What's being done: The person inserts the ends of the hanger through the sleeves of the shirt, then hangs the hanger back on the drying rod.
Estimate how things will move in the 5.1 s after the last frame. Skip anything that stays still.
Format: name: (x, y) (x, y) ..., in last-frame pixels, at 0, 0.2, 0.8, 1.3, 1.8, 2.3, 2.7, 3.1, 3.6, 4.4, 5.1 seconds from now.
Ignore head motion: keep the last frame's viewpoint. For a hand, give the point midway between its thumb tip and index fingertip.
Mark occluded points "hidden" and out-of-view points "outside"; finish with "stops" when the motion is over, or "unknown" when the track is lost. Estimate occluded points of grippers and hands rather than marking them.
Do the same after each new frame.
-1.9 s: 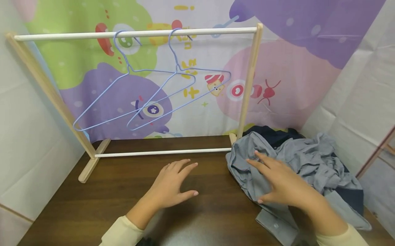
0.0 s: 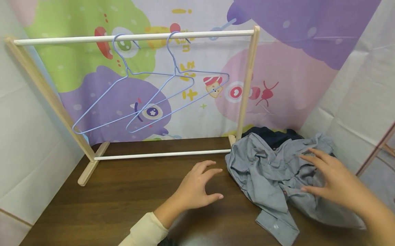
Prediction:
gray button-up shirt: (289, 179) (289, 179) (289, 179) (289, 179) (289, 179) (289, 179) (288, 181) (286, 182) (286, 183) (277, 185) (264, 187)
left hand: (219, 179) (225, 179) (236, 182) (245, 177) (255, 175) (259, 175) (254, 176) (252, 175) (250, 173) (243, 172) (231, 170)
right hand: (293, 170) (295, 167) (301, 163) (301, 161) (296, 165) (296, 168) (297, 166) (298, 162) (299, 162) (293, 162) (283, 161)

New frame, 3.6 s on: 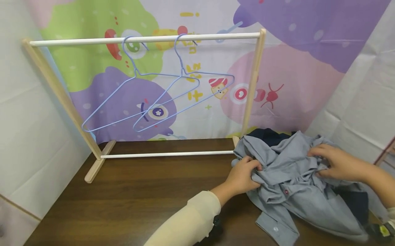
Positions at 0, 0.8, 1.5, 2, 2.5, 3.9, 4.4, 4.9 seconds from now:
gray button-up shirt: (291, 180) (284, 179) (272, 177) (260, 177) (246, 175) (203, 174) (204, 178) (201, 182)
left hand: (254, 175) (247, 173) (236, 170) (225, 172) (213, 171) (173, 168) (175, 169) (175, 172)
right hand: (304, 164) (297, 164) (287, 163) (275, 162) (263, 161) (218, 162) (216, 164) (212, 167)

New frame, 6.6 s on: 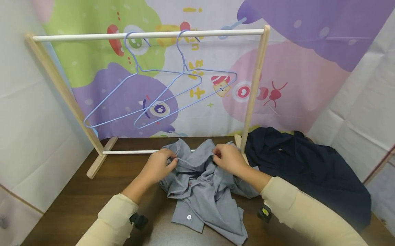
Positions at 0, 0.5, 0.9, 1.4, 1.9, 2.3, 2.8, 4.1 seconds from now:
left hand: (176, 158) (175, 140) (179, 146) (179, 158) (171, 163) (161, 142) (159, 134) (166, 151)
right hand: (211, 153) (222, 134) (227, 143) (227, 164) (240, 162) (244, 150) (254, 134) (250, 145)

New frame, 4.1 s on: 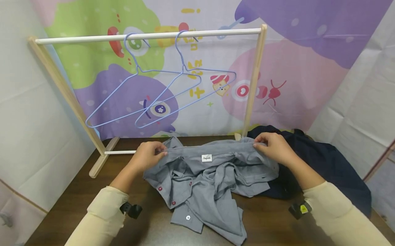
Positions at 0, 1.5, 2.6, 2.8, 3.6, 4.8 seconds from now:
light blue wire hanger: (140, 90) (140, 90) (140, 90) (140, 91) (138, 83) (120, 107)
left hand: (167, 150) (133, 130) (112, 100) (114, 99) (110, 93) (90, 118)
right hand: (250, 143) (251, 151) (251, 152) stops

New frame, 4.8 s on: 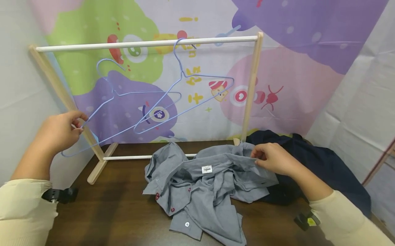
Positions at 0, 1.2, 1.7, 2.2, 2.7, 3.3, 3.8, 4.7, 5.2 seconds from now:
light blue wire hanger: (119, 113) (128, 151) (134, 158) (146, 158) (164, 158) (185, 171) (192, 168) (210, 162) (212, 162)
left hand: (89, 124) (96, 164) (103, 169) (114, 168) (130, 164) (149, 176) (159, 176) (179, 175) (183, 174)
right hand: (249, 159) (249, 161) (248, 161) (248, 159) (249, 154) (250, 151) (241, 157) (222, 167) (220, 171)

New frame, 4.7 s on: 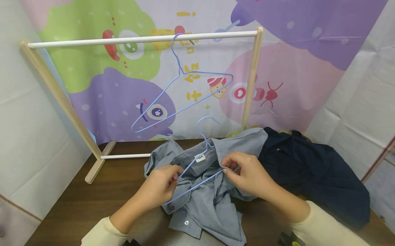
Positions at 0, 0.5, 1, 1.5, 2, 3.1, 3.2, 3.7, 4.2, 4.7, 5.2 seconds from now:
light blue wire hanger: (209, 161) (211, 160) (213, 161) (213, 161) (216, 157) (219, 151) (219, 149) (217, 149) (218, 145) (217, 143) (214, 146)
left hand: (178, 174) (182, 173) (182, 173) (181, 173) (171, 167) (157, 156) (157, 154) (174, 156) (194, 161) (200, 158) (187, 144)
right hand: (221, 166) (219, 170) (227, 142) (233, 139) (237, 138) (240, 137) (240, 136) (240, 137) (240, 138) (236, 135) (235, 136)

